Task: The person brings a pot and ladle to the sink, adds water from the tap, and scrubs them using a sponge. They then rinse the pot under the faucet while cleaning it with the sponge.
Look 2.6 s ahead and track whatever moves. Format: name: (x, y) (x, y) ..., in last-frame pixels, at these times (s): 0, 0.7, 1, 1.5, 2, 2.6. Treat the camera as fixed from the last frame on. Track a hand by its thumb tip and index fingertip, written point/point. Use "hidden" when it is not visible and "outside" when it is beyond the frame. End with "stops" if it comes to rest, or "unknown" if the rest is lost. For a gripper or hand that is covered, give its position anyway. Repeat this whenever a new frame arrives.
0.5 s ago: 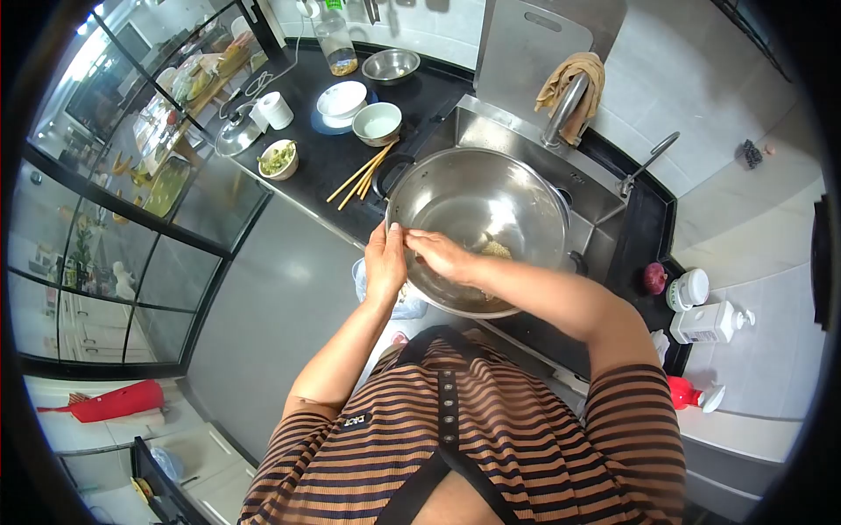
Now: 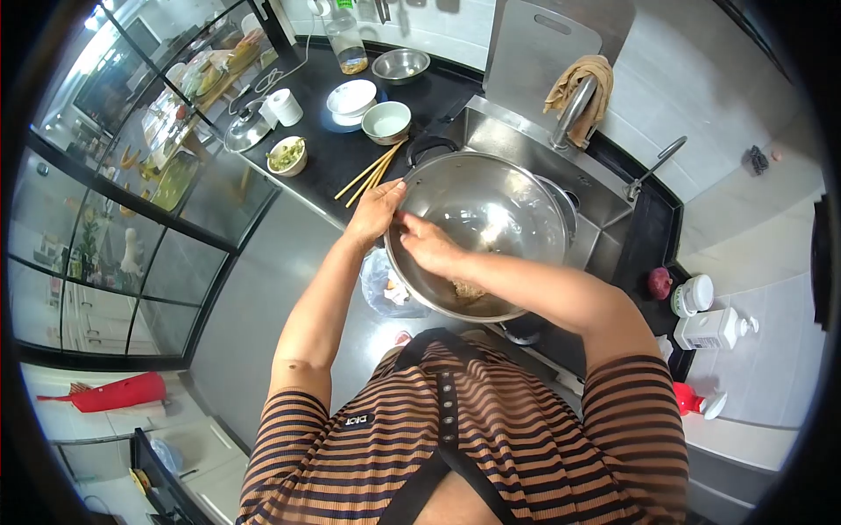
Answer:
left hand: (403, 185)/(409, 187) (416, 180)/(422, 179) (425, 162)/(434, 165) (408, 220)/(400, 207) (402, 242)/(401, 217) (403, 240)/(403, 217)
right hand: (406, 232)/(398, 211) (414, 235)/(404, 209) (426, 205)/(432, 174) (433, 198)/(438, 167) (420, 220)/(419, 189) (463, 170)/(473, 170)

